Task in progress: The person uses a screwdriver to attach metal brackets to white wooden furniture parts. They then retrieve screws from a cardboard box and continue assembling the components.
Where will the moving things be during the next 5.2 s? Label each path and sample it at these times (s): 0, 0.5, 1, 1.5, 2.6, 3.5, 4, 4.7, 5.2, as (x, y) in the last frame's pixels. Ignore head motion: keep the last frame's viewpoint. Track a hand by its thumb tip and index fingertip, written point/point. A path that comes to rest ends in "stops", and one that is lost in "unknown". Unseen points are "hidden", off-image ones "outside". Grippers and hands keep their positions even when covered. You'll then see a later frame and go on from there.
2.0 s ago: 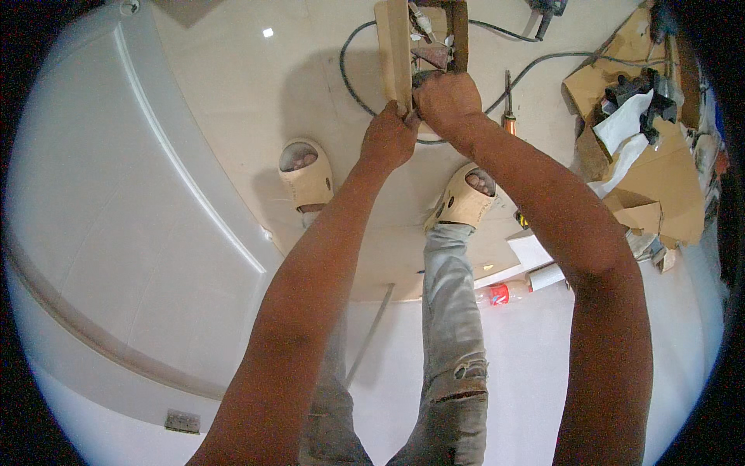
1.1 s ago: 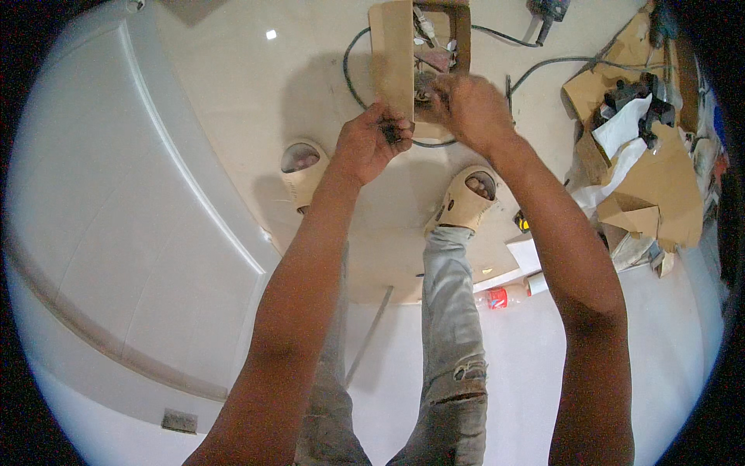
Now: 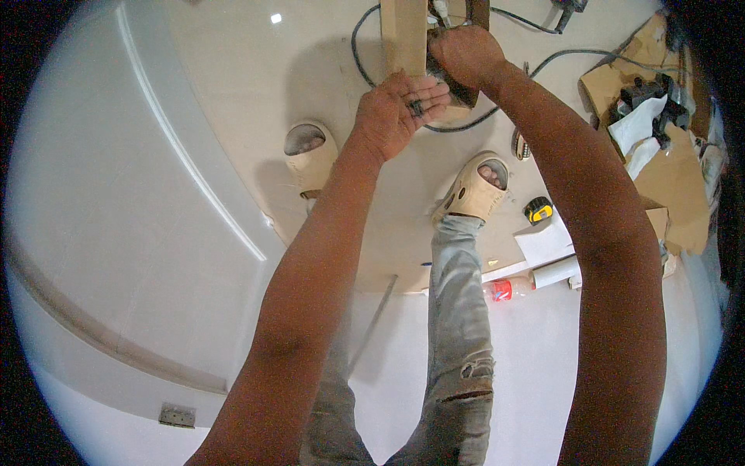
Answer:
handful of black screws: (416, 107) (411, 112) (399, 90) (421, 84) hidden hidden hidden (388, 266) (397, 275)
left hand: (399, 69)/(433, 82) (392, 75)/(423, 83) (365, 53)/(408, 58) (393, 45)/(440, 49) (429, 317)/(438, 322) (423, 271)/(433, 275) (416, 261)/(428, 268) (379, 238)/(391, 260) (391, 245)/(400, 270)
right hand: (445, 53)/(447, 50) (450, 76)/(451, 67) (443, 63)/(446, 58) (479, 78)/(467, 81) (478, 140)/(481, 138) (435, 88)/(439, 86) (439, 85)/(441, 84) (501, 210)/(503, 214) (494, 193)/(495, 199)

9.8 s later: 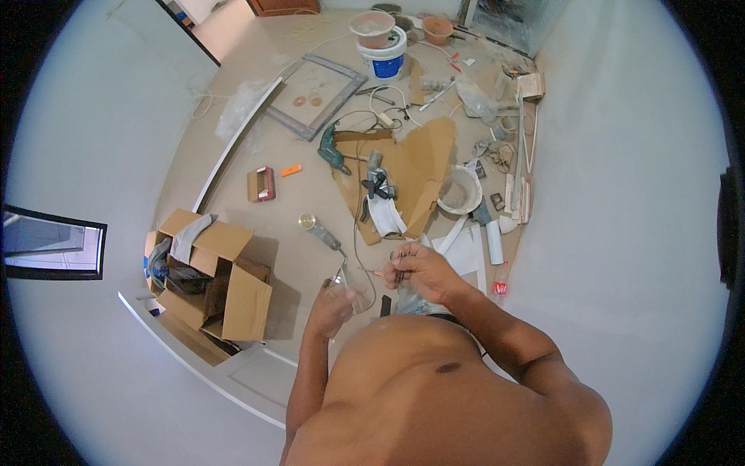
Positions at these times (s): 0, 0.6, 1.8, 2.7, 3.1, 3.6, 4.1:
silver metal door hinge: (341, 278) hidden (380, 193) (278, 147) (276, 156) (290, 211) (303, 290)
handful of black screws: (400, 268) (393, 236) hidden hidden hidden (420, 198) hidden
left hand: (355, 292)/(362, 292) (386, 265)/(386, 263) (371, 196)/(371, 207) (276, 142)/(284, 151) (277, 151)/(284, 159) (289, 206)/(292, 212) (300, 287)/(311, 288)
right hand: (397, 261)/(394, 258) (382, 247)/(392, 252) (383, 188)/(389, 194) (304, 134)/(304, 143) (349, 153)/(348, 160) (426, 183)/(416, 190) (418, 249)/(416, 249)

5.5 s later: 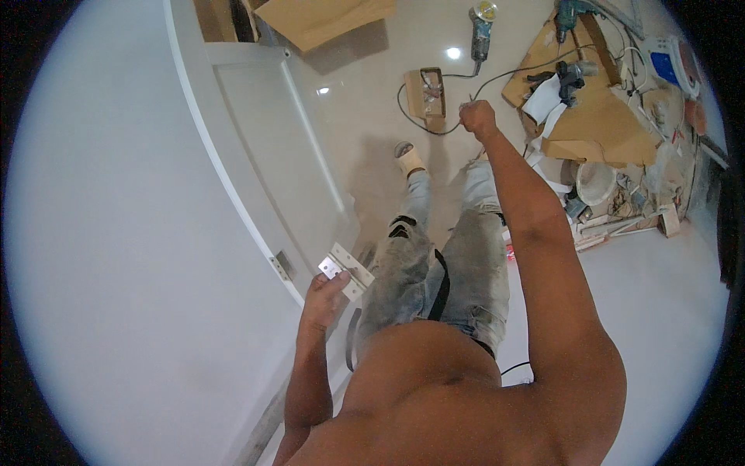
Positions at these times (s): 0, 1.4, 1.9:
silver metal door hinge: (346, 271) (579, 22) hidden
orange-handled screwdriver: hidden (609, 204) (638, 128)
left hand: (345, 271)/(350, 271) (579, 17)/(570, 22) unknown
right hand: (459, 113)/(462, 117) (616, 196)/(614, 195) (640, 118)/(635, 116)

